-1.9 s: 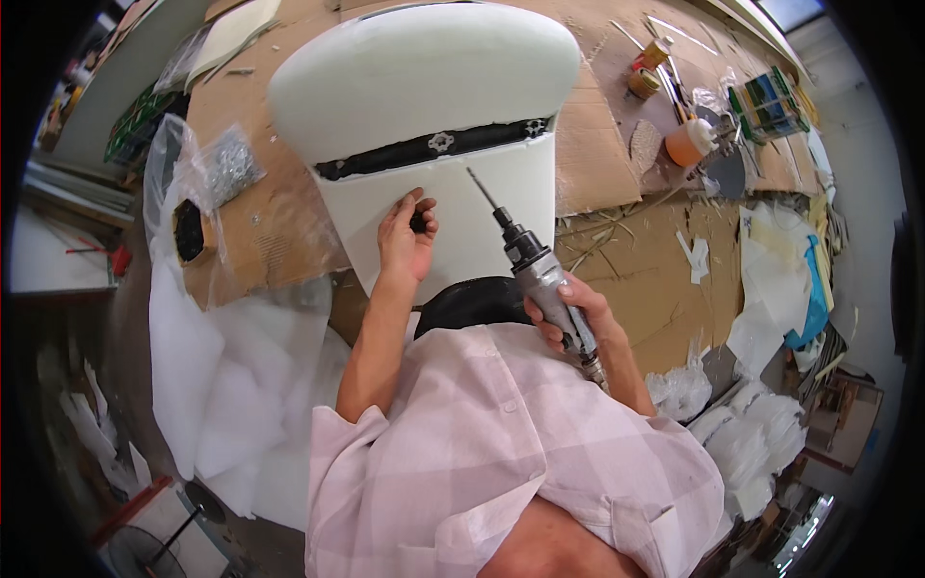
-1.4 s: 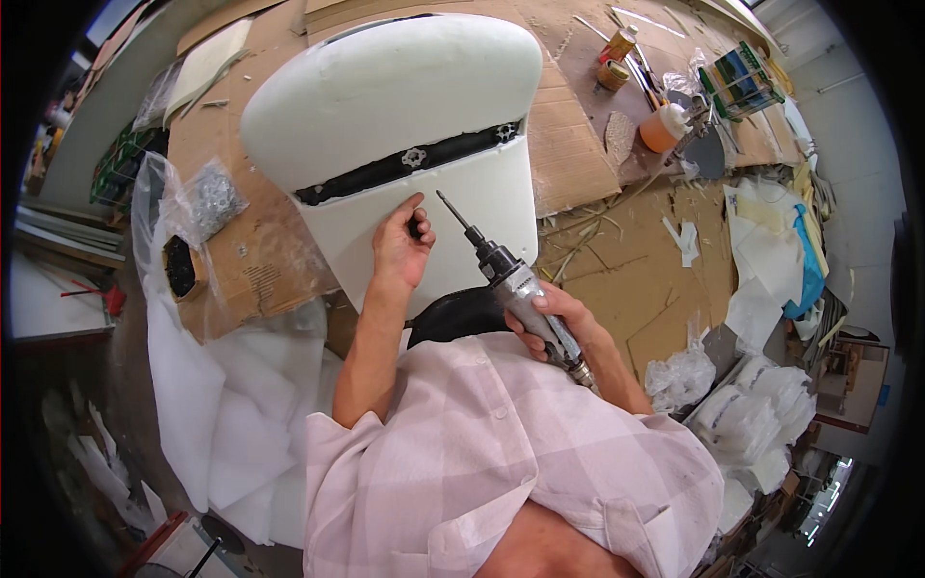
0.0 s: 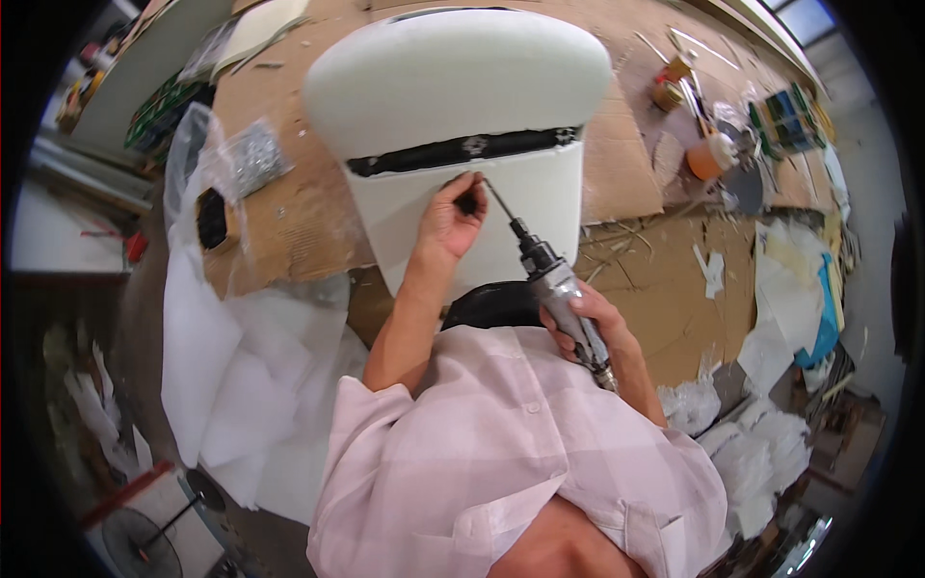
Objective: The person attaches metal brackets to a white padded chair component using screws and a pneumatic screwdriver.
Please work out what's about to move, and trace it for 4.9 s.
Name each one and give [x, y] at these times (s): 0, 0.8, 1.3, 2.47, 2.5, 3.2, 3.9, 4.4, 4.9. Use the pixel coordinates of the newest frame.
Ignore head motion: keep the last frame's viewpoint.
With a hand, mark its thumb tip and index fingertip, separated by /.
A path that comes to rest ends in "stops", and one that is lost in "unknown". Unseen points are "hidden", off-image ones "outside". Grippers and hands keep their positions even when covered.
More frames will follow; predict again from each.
silver pneumatic screwdriver: [558, 292] [556, 287] [556, 281] [546, 255] [546, 254] [544, 232] [527, 227] [546, 253] [555, 301]
handful of black screws: [465, 204] [482, 193] [483, 188] [477, 181] [476, 181] hidden hidden hidden [454, 239]
left hand: [468, 176]/[471, 175] [482, 166]/[483, 166] [480, 158]/[481, 153] [479, 150]/[485, 150] [478, 149]/[486, 149] [462, 163]/[473, 177] [472, 164]/[454, 192] [466, 164]/[450, 192] [454, 210]/[470, 215]
right hand: [576, 300]/[545, 289] [568, 299]/[541, 275] [565, 292]/[539, 270] [554, 260]/[533, 251] [553, 258]/[533, 250] [575, 208]/[527, 225] [558, 201]/[511, 210] [587, 231]/[532, 249] [583, 284]/[538, 296]

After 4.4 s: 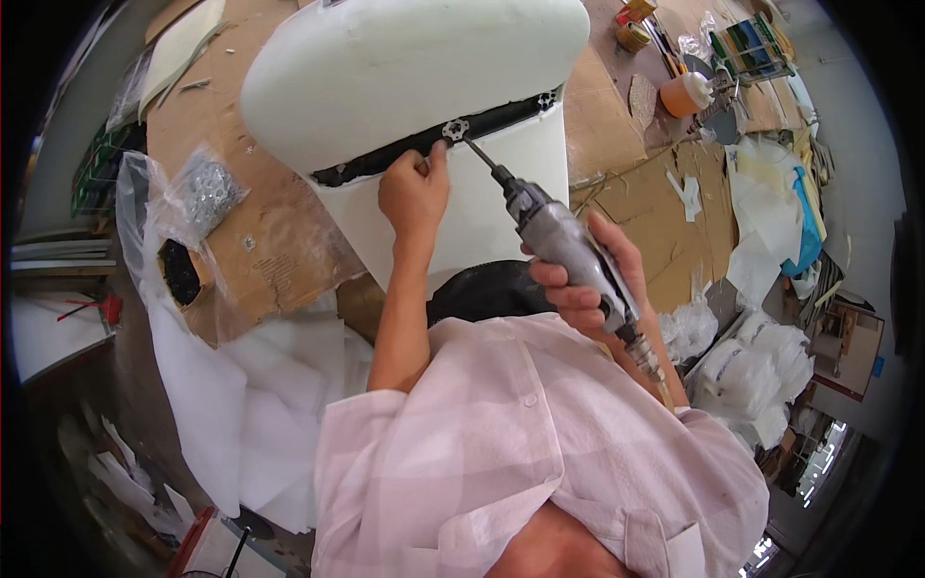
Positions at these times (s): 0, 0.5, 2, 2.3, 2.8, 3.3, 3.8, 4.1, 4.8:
silver pneumatic screwdriver: [558, 243] [570, 284] [567, 278] [556, 262] [546, 247] [536, 242] [523, 245] [529, 249] [563, 271]
handful of black screws: hidden [441, 230] [455, 194] [453, 188] hidden hidden hidden hidden hidden
left hand: [439, 148]/[427, 181] [435, 200]/[452, 200] [454, 153]/[460, 169] [445, 142]/[461, 150] [453, 146]/[466, 144] [461, 164]/[482, 176] [498, 181]/[506, 214] [484, 183]/[499, 207] [448, 153]/[461, 158]
right hand: [596, 212]/[543, 241] [596, 263]/[551, 281] [588, 270]/[550, 283] [574, 255]/[539, 265] [561, 239]/[532, 249] [561, 220]/[520, 241] [545, 221]/[510, 247] [561, 222]/[515, 241] [588, 265]/[547, 268]

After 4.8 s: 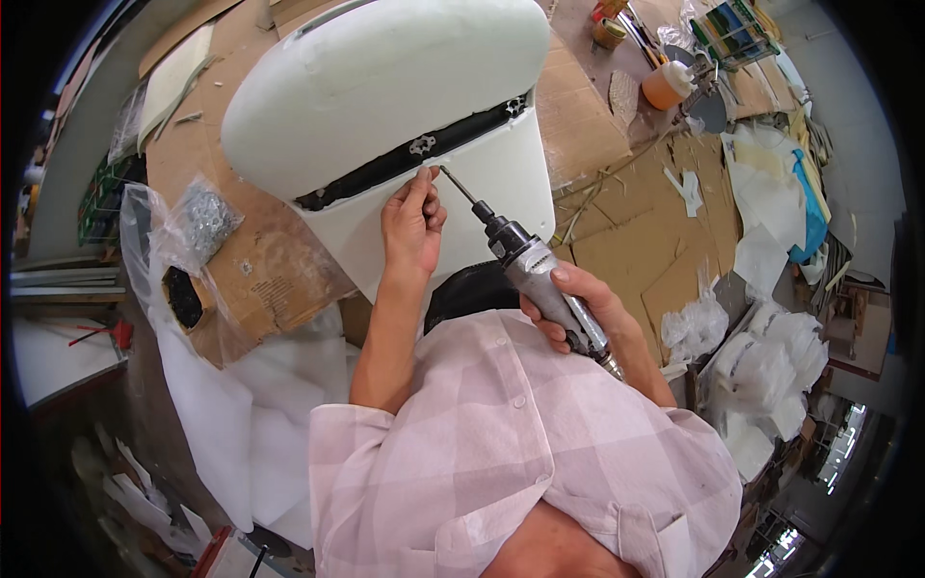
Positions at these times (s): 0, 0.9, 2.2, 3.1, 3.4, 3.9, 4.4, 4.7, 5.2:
silver pneumatic screwdriver: [536, 276] [551, 282] [529, 235] [509, 244] [501, 239] [533, 272] [527, 281] [525, 281] [537, 277]
handful of black screws: hidden [434, 198] [439, 178] hidden hidden [437, 232] [414, 220] [422, 208] [424, 203]
left hand: [422, 169]/[436, 172] [446, 163]/[461, 174] [432, 144]/[446, 138] [468, 177]/[502, 205] [462, 175]/[498, 203] [429, 213]/[441, 204] [403, 187]/[409, 185] [409, 171]/[419, 175] [416, 167]/[426, 164]
right hand: [559, 267]/[523, 274] [568, 291]/[531, 275] [548, 217]/[520, 243] [532, 209]/[492, 240] [523, 208]/[488, 242] [564, 250]/[517, 278] [542, 272]/[515, 290] [536, 270]/[508, 278] [550, 270]/[519, 276]

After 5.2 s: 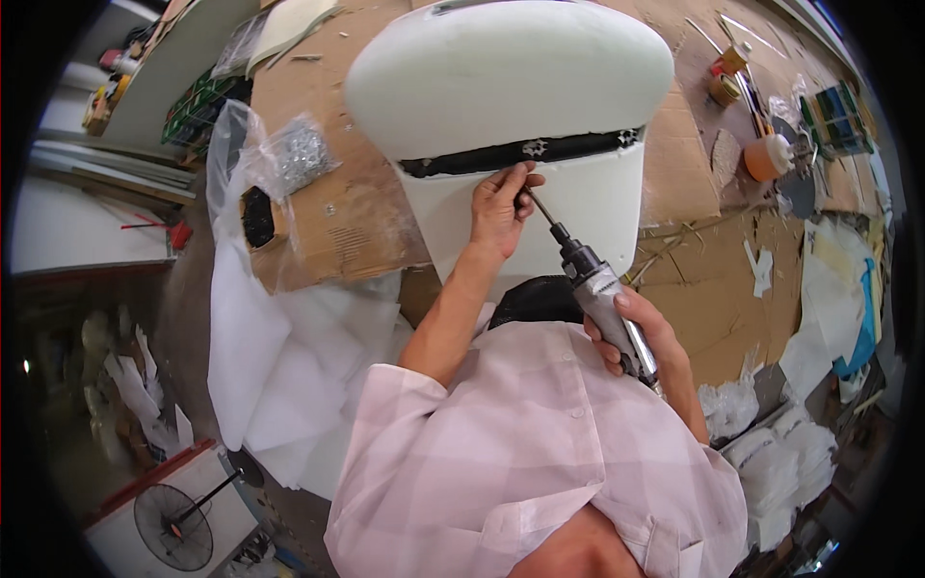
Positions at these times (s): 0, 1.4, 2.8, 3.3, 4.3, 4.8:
silver pneumatic screwdriver: [604, 301] [597, 272] [566, 261] [592, 295] [571, 309] [566, 310]
star-shaped metal bracket: [328, 211] [328, 211] [328, 211] [328, 211] [343, 216] [349, 212]
left hand: [520, 166]/[529, 165] [518, 156]/[531, 155] [439, 195]/[453, 196] [368, 219]/[371, 216] [356, 222]/[349, 216] [354, 213]/[345, 214]
right hand: [619, 296]/[588, 294] [605, 268]/[580, 262] [591, 235]/[548, 250] [629, 284]/[580, 285] [596, 302]/[558, 298] [596, 309]/[556, 299]

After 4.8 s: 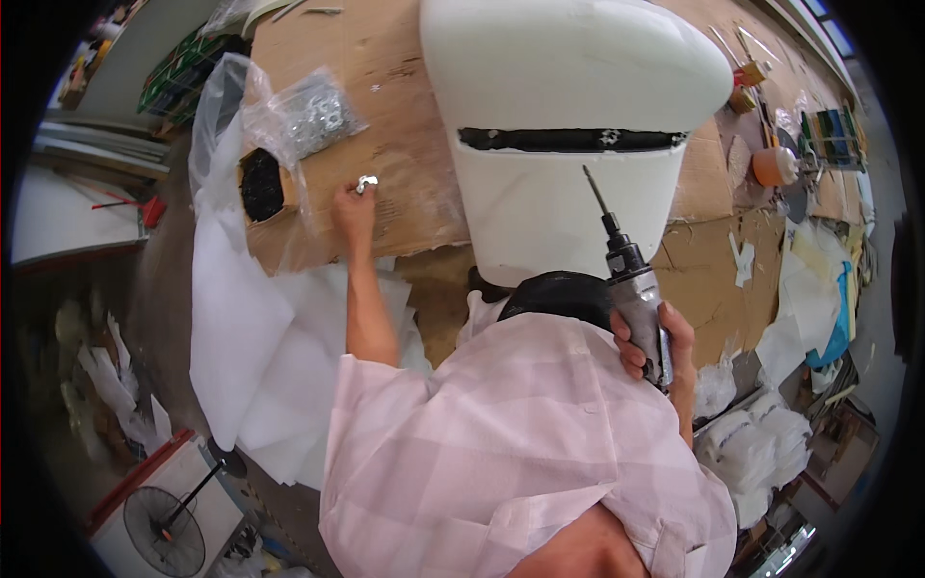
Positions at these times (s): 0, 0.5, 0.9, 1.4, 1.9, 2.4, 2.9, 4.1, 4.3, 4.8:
silver pneumatic screwdriver: [636, 299] [646, 303] [657, 303] [661, 294] [667, 288] [660, 293] [621, 314] [565, 320] stops
star-shaped metal bracket: [366, 184] [458, 151] [476, 134] [486, 136] stops
handful of black screws: hidden hidden hidden [452, 160] [446, 161] hidden hidden [469, 207] [475, 209] [494, 200]
left hand: [368, 185]/[356, 186] [446, 150]/[441, 146] [458, 131]/[456, 133] [471, 138]/[464, 134] [465, 137]/[456, 129] [469, 132]/[459, 136] [408, 143]/[416, 149] [473, 177]/[482, 179] [475, 177]/[486, 178] [495, 164]/[497, 175]
right hand: [670, 300]/[620, 287] [678, 300]/[629, 298] [687, 302]/[642, 301] [689, 291]/[645, 290] [694, 286]/[650, 285] [688, 290]/[640, 282] [657, 322]/[604, 304] [578, 332]/[550, 313] stops

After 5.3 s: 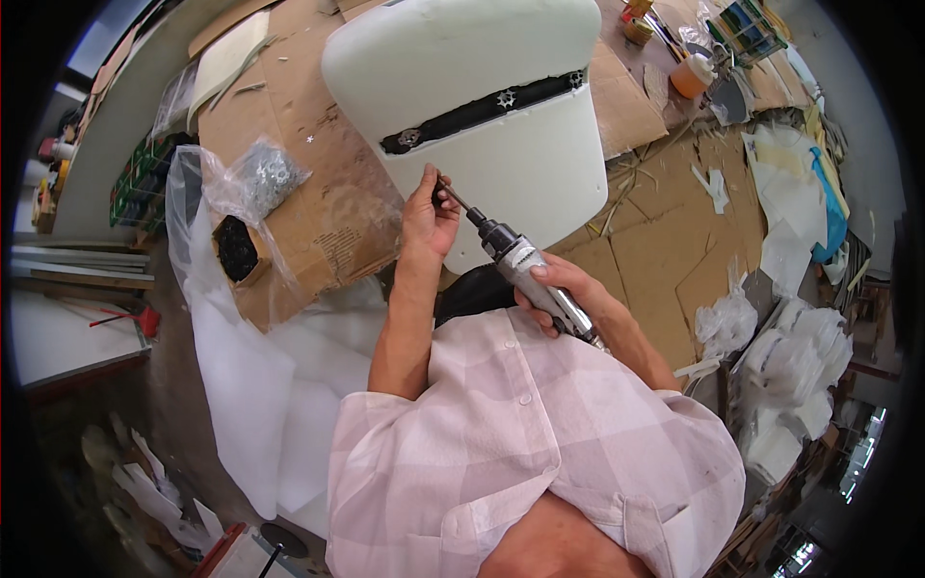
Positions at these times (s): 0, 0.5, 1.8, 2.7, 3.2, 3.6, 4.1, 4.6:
silver pneumatic screwdriver: [526, 269] [518, 254] [488, 220] [458, 193] [466, 191] [496, 237] [490, 264] [493, 261]
handful of black screws: [438, 195] [427, 187] [390, 164] [394, 168] [397, 164] [393, 191] [389, 218] [403, 204]
left hand: [425, 166]/[433, 174] [423, 158]/[434, 161] [406, 145]/[400, 146] [412, 148]/[406, 152] [414, 145]/[409, 150] [392, 155]/[392, 159] [377, 199]/[387, 196] [401, 187]/[407, 178]
right hand: [535, 270]/[512, 268] [530, 251]/[504, 254] [491, 205]/[479, 221] [476, 152]/[442, 186] [488, 155]/[451, 188] [520, 206]/[478, 230] [504, 239]/[478, 262] [503, 244]/[479, 263]

